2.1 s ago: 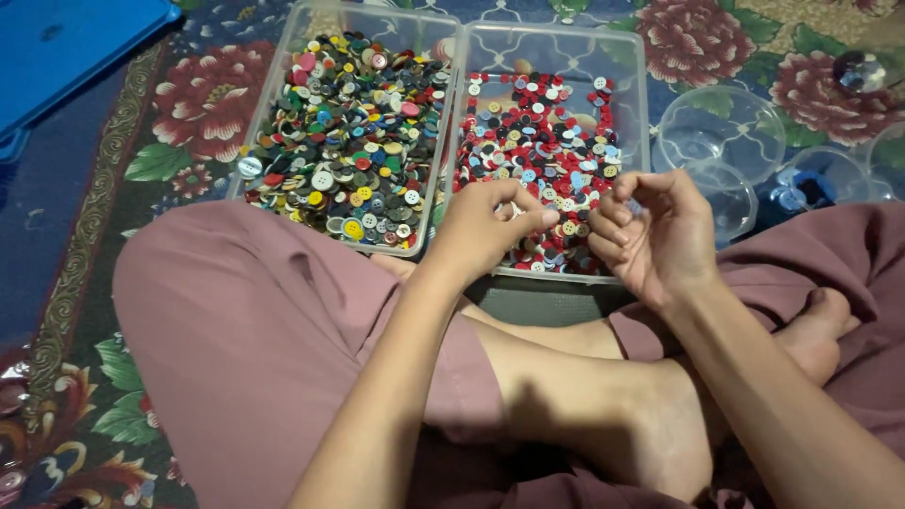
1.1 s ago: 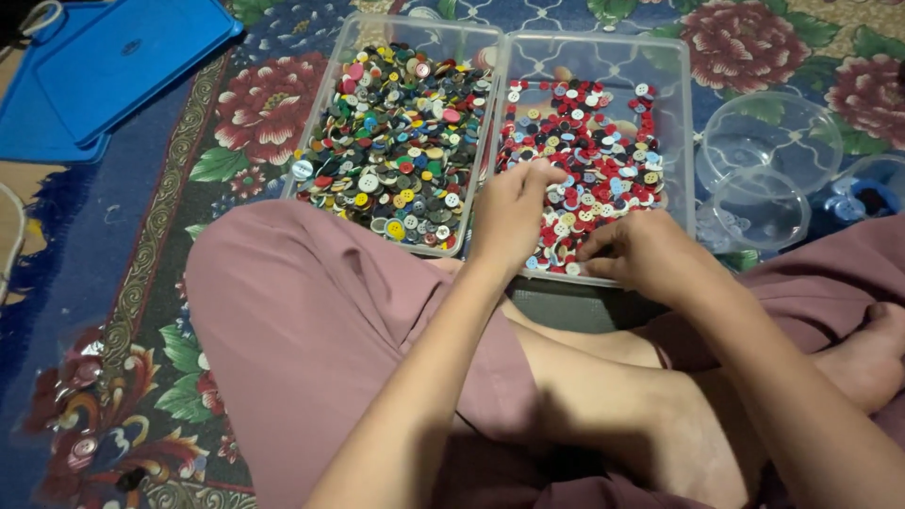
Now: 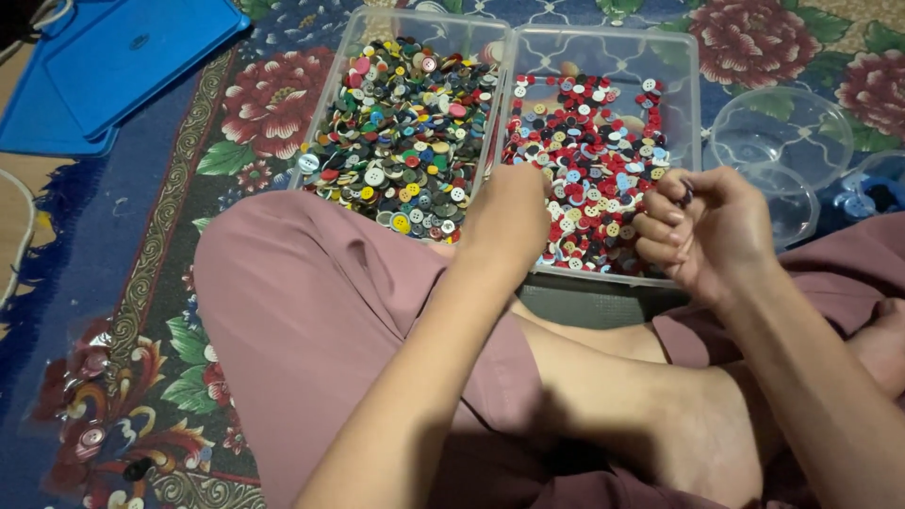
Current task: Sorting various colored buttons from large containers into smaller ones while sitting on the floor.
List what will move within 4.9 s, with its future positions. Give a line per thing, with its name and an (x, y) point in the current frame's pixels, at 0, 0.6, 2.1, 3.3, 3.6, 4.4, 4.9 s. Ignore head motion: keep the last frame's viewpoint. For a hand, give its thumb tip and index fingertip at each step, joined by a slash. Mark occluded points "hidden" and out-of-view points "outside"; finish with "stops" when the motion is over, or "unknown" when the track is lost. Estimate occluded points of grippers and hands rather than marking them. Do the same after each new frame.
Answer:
left hand: (529, 210)/(545, 198) (531, 213)/(535, 216) (550, 178)/(561, 180) (551, 194)/(552, 205) (524, 216)/(530, 212) (566, 162)/(575, 165) (579, 151)/(571, 164)
right hand: (689, 178)/(692, 192) (621, 266)/(611, 253) (608, 257)/(602, 253) (627, 220)/(638, 208) (621, 214)/(634, 197) (614, 196)/(610, 189) (661, 143)/(658, 177)

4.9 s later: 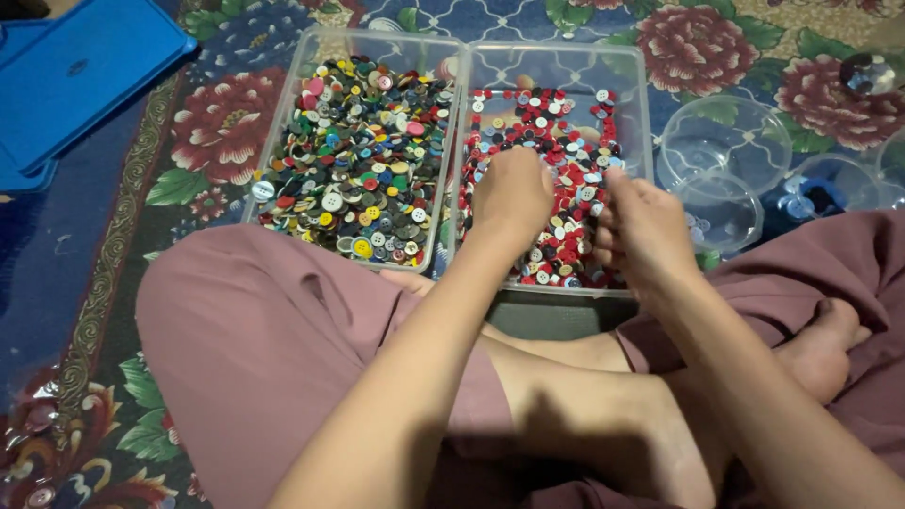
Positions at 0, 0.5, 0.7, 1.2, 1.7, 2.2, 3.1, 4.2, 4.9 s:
left hand: (540, 172)/(534, 184) (489, 141)/(520, 156) (523, 212)/(525, 213) (514, 229)/(520, 225) (508, 217)/(520, 215) (524, 230)/(532, 237) (509, 201)/(515, 216) (502, 255)/(493, 251) (507, 203)/(514, 204)
right hand: (616, 166)/(615, 200) (625, 166)/(619, 199) (587, 193)/(584, 206) (569, 209)/(568, 206) (608, 191)/(607, 209) (596, 187)/(589, 227) (571, 234)/(563, 222) (602, 280)/(611, 277) (605, 180)/(582, 199)

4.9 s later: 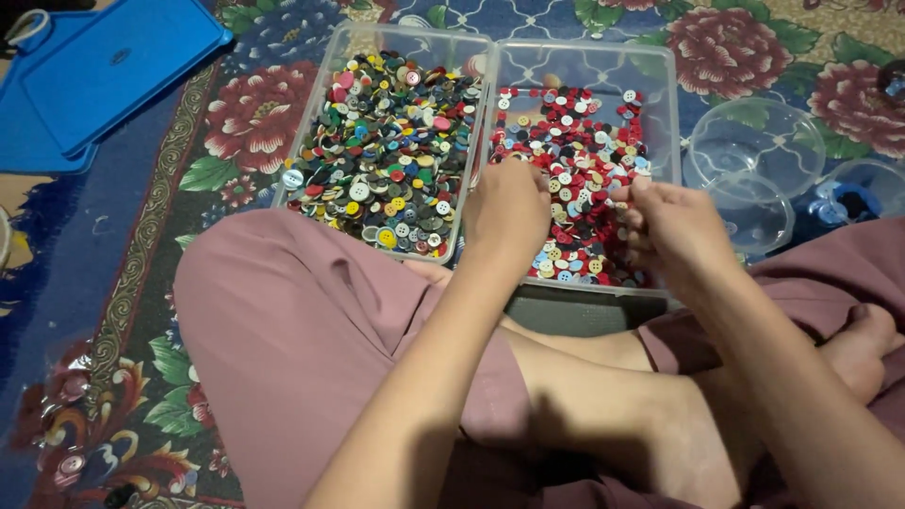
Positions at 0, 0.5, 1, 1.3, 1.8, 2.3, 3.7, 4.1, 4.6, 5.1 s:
left hand: (537, 194)/(544, 196) (541, 203)/(550, 203) (538, 255)/(540, 256) (554, 245)/(563, 252) (578, 238)/(579, 240) (590, 240)/(590, 252) (590, 242)/(588, 243) (578, 265)/(583, 267) (537, 170)/(531, 185) (536, 163)/(555, 176)
right hand: (637, 174)/(612, 193) (607, 250)/(614, 250) (613, 272)/(601, 256) (657, 226)/(654, 220) (631, 266)/(625, 266) (633, 261)/(628, 258) (661, 193)/(666, 200) (660, 169)/(644, 196) (631, 207)/(610, 215) (594, 225)/(598, 242)

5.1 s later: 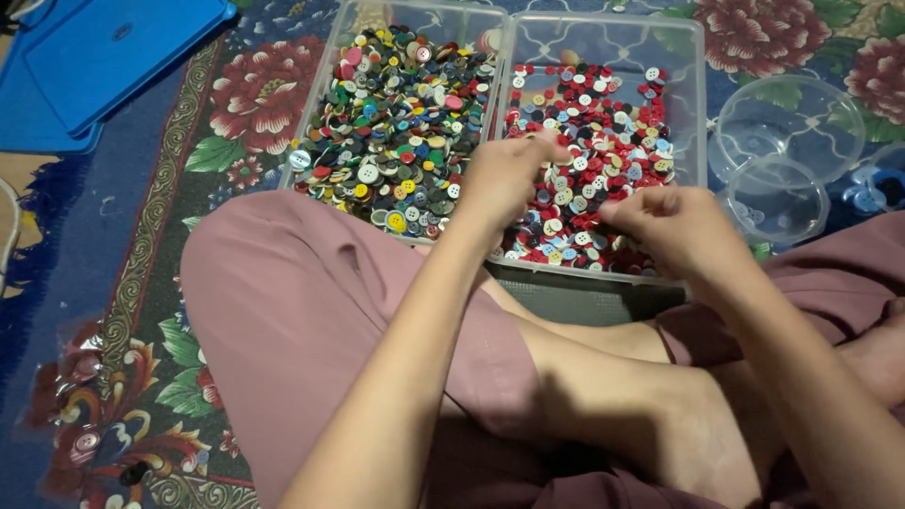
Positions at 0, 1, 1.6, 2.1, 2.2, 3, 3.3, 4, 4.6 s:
handful of light blue buttons: hidden (699, 198) hidden hidden hidden (661, 213) (672, 213) hidden hidden
left hand: (549, 144)/(568, 159) (543, 193)/(538, 201) (618, 172)/(621, 170) (599, 134)/(594, 143) (569, 145)/(569, 151) (536, 142)/(552, 158) (519, 184)/(529, 190) (545, 233)/(538, 228) (564, 148)/(569, 159)
right hand: (609, 211)/(612, 229) (700, 162)/(699, 173) (664, 177)/(640, 185) (673, 176)/(672, 176) (654, 182)/(663, 184) (679, 144)/(643, 160) (681, 144)/(658, 162) (632, 268)/(648, 257) (664, 153)/(653, 173)

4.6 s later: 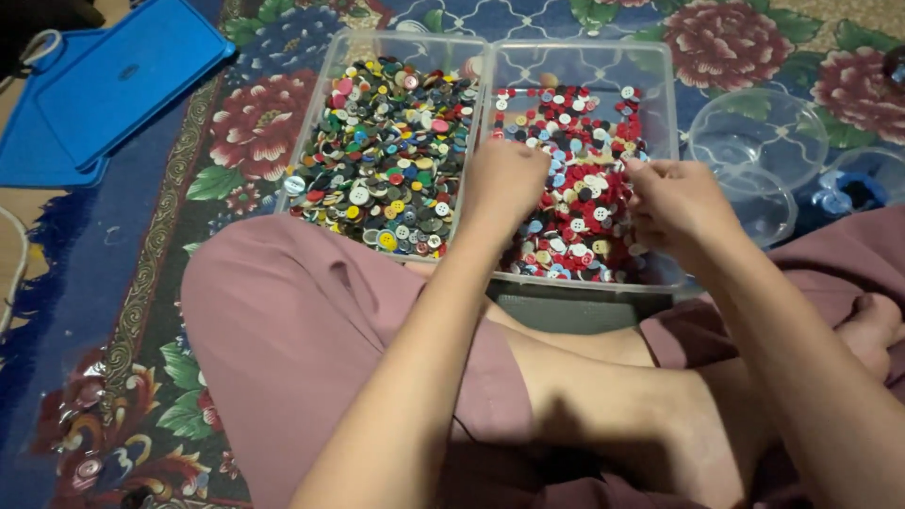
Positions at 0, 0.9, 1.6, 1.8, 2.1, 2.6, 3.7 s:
handful of light blue buttons: hidden hidden (505, 154) hidden hidden hidden (469, 187)
left hand: (537, 160)/(544, 170) (516, 178)/(522, 184) (498, 128)/(513, 146) (514, 105)/(534, 127) (518, 150)/(519, 158) (492, 114)/(492, 133) (458, 139)/(476, 164)
right hand: (631, 162)/(623, 181) (601, 190)/(592, 218) (606, 191)/(594, 213) (601, 195)/(591, 220) (599, 195)/(587, 218) (592, 170)/(586, 190) (539, 185)/(531, 181)

